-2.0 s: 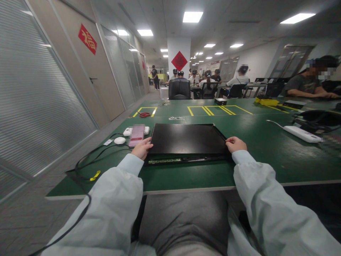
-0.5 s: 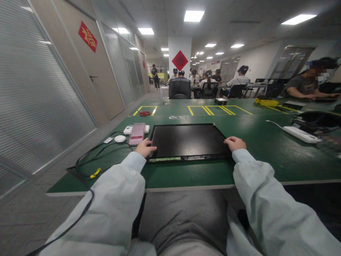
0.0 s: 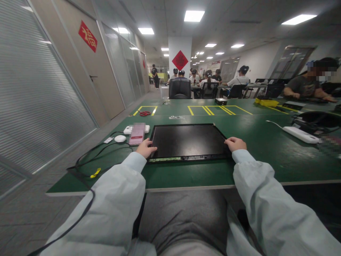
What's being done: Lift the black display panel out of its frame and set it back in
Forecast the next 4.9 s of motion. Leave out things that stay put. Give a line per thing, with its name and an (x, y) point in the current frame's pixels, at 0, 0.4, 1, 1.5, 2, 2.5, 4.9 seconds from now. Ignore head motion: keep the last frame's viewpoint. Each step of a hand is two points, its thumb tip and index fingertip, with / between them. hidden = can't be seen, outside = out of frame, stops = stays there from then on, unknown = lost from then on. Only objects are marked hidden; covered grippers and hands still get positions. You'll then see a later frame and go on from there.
left hand: (157, 149)/(155, 145) (157, 149)/(157, 142) (155, 149)/(153, 139) (152, 150)/(154, 144) (154, 144)/(150, 139) (151, 143)/(146, 137) (154, 141)/(154, 135)

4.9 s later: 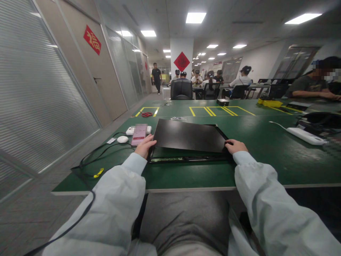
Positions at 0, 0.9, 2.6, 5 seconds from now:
black display panel: (189, 136) (190, 134) (192, 134) (249, 131)
right hand: (226, 145)/(225, 142) (226, 143)/(228, 139) (237, 138)/(232, 140) (254, 137)/(264, 137)

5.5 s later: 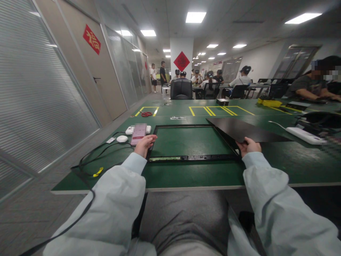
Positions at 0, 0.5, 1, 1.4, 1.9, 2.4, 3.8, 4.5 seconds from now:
black display panel: (244, 129) (245, 129) (245, 129) (246, 129) (226, 121) (204, 130) (188, 134) (188, 135)
left hand: (153, 139)/(154, 137) (154, 139)/(155, 137) (154, 139)/(155, 138) (155, 139)/(156, 138) (154, 139)/(154, 136) (148, 132)/(155, 135) (148, 138)/(148, 128) (153, 141)/(154, 134)

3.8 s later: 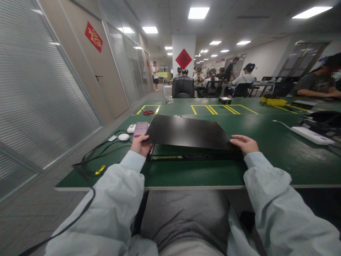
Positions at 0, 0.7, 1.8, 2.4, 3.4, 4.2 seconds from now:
left hand: (149, 137)/(149, 127) (154, 139)/(155, 133) (156, 142)/(156, 136) (156, 142)/(156, 134) (155, 141)/(156, 134) (156, 144)/(155, 134)
right hand: (229, 141)/(232, 137) (234, 141)/(232, 139) (234, 141)/(232, 139) (236, 141)/(234, 141) stops

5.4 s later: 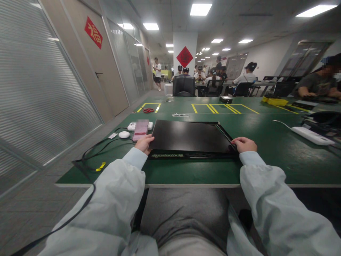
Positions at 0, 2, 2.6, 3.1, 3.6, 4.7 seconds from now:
black display panel: (188, 136) (183, 142) (183, 143) (184, 140) (185, 137) (188, 135)
left hand: (156, 139)/(157, 131) (149, 131)/(151, 124) (150, 134)/(152, 122) (150, 130)/(151, 125) unknown

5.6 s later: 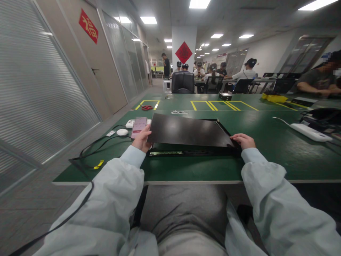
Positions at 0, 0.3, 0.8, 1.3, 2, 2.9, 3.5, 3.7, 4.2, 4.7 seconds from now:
left hand: (152, 132)/(153, 123) (153, 133)/(153, 125) (155, 134)/(157, 126) (155, 133)/(157, 128) (155, 132)/(155, 126) (158, 137)/(155, 131) (159, 137)/(154, 132) (158, 139)/(153, 133) (159, 142)/(156, 135) (158, 143)/(159, 139)
right hand: (234, 139)/(233, 138) (235, 138)/(235, 138) (237, 137)/(237, 137) (235, 138)/(236, 137) (234, 138)/(235, 138) (234, 138)/(234, 137) (233, 141)/(230, 138) (230, 141)/(228, 139) stops

